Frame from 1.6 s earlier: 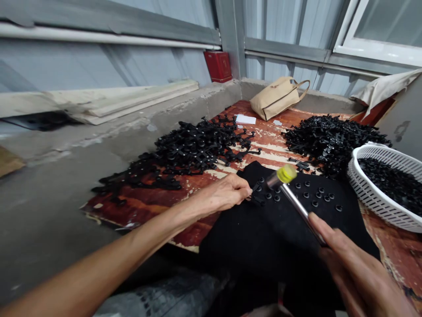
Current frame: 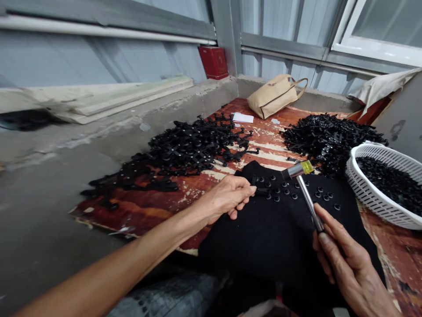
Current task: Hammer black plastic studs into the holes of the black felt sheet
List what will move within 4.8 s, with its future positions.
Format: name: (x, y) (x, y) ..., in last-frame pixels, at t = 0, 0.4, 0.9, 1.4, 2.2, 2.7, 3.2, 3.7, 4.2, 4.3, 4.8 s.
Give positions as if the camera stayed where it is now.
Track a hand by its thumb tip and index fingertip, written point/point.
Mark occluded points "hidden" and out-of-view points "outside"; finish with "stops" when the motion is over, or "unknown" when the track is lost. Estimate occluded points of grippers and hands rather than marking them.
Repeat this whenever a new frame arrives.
small mallet with yellow tip: (309, 201) (313, 207) (310, 208) (290, 200) (315, 194) (331, 203) (315, 210) (336, 214) (333, 218) (333, 218) (325, 215)
black plastic hinged bracket: (258, 191) (260, 192) (260, 192) (260, 191) (271, 234) (289, 217) (282, 229) (273, 214) stops
left hand: (260, 190)/(249, 198) (256, 190)/(251, 199) (255, 190)/(251, 200) (254, 192)/(249, 199) (267, 229)/(262, 237) (277, 204)/(270, 196) (291, 215)/(276, 230) (282, 203)/(264, 211) (286, 203)/(266, 208) stops
right hand: (322, 236)/(315, 208) (326, 244)/(318, 216) (324, 247)/(317, 218) (320, 241)/(301, 209) (310, 232)/(307, 227) (311, 225)/(313, 235) (304, 236)/(301, 246) (324, 243)/(314, 252) (322, 248)/(316, 260) (322, 247)/(316, 261) (316, 246)/(314, 255)

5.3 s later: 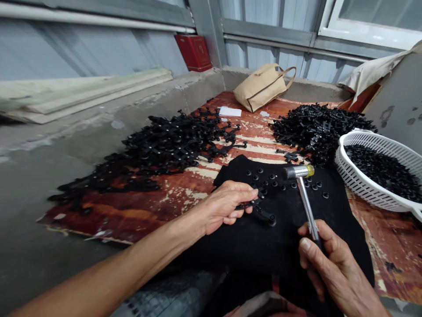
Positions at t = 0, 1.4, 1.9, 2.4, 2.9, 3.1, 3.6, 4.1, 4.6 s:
small mallet with yellow tip: (307, 205) (300, 194) (304, 207) (305, 208) (306, 207) (306, 208) (306, 207) (304, 208) (285, 187)
black plastic hinged bracket: (258, 208) (258, 207) (244, 201) (240, 194) (247, 193) (248, 190) (253, 185) stops
left hand: (267, 196)/(253, 202) (264, 195)/(253, 204) (249, 193)/(233, 201) (244, 195)/(242, 183) (250, 191)/(248, 182) (252, 189)/(252, 183) (253, 183)/(253, 178) stops
right hand: (300, 236)/(298, 239) (314, 242)/(305, 202) (316, 247)/(311, 215) (318, 248)/(310, 216) (318, 243)/(311, 216) (319, 242)/(310, 215) (320, 241)/(310, 215) (319, 245)/(311, 214) (311, 225)/(291, 193)

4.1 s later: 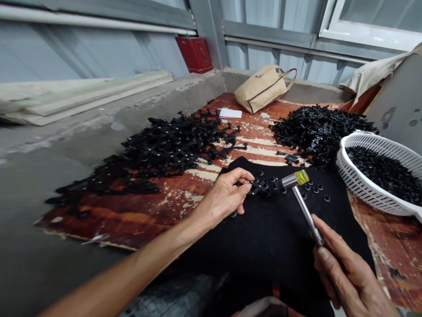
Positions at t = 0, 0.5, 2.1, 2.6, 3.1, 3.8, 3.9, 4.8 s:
small mallet with yellow tip: (305, 211) (286, 190) (349, 210) (359, 216) (368, 221) (370, 232) (367, 232) (357, 230)
black plastic hinged bracket: (253, 188) (253, 187) (217, 129) hidden hidden hidden hidden hidden
black plastic hinged bracket: hidden hidden hidden (301, 155) (298, 175) (323, 230) (323, 230) (270, 202)
left hand: (252, 185)/(253, 181) (251, 184)/(253, 182) (213, 130)/(216, 128) (287, 161)/(297, 161) (299, 176)/(301, 174) (328, 222)/(318, 235) (333, 228)/(320, 240) (276, 193)/(262, 197)
right hand: (321, 250)/(312, 217) (313, 229)/(292, 196) (344, 240)/(329, 218) unknown

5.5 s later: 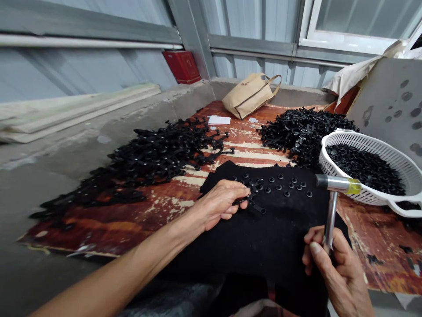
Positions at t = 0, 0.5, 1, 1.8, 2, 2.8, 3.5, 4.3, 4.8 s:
small mallet with yellow tip: (331, 219) (330, 218) (285, 191) (289, 179) (287, 183) (311, 207) (307, 208) (305, 208) (296, 196)
black plastic hinged bracket: (251, 201) (250, 201) (250, 202) (249, 204) (249, 204) (259, 206) stops
left hand: (255, 193)/(242, 198) (254, 193)/(243, 198) (252, 195)/(242, 198) (250, 195)/(242, 199) (250, 196)/(243, 199) (258, 196)/(255, 207) (262, 194)/(259, 203) stops
right hand: (313, 240)/(309, 242) (314, 240)/(309, 238) (301, 221)/(287, 191) (307, 218)/(286, 186) (305, 218)/(285, 188) (322, 232)/(314, 210) (321, 234)/(310, 209) (320, 236)/(308, 211) (315, 231)/(299, 198)

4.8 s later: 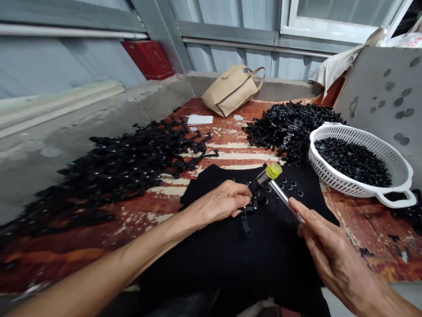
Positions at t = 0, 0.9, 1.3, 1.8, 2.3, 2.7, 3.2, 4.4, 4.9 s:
small mallet with yellow tip: (286, 199) (273, 195) (288, 190) (278, 211) (300, 201) (316, 207) (315, 206) (314, 201) (311, 194)
black plastic hinged bracket: (248, 210) (248, 213) (250, 215) (270, 264) (282, 226) (280, 218) (278, 219) stops
left hand: (252, 201)/(248, 210) (250, 204)/(245, 212) (249, 204)/(247, 211) (273, 251)/(280, 260) (284, 215)/(277, 230) (285, 204)/(269, 215) (284, 205)/(268, 218) (273, 205)/(267, 216) (271, 209)/(266, 217)
right hand: (307, 234)/(289, 201) (307, 231)/(280, 198) (309, 229)/(285, 196) (281, 238)/(285, 240) (293, 223)/(297, 231) (312, 227)/(308, 240) (311, 227)/(307, 237) (330, 238)/(321, 202) (333, 241)/(316, 203)

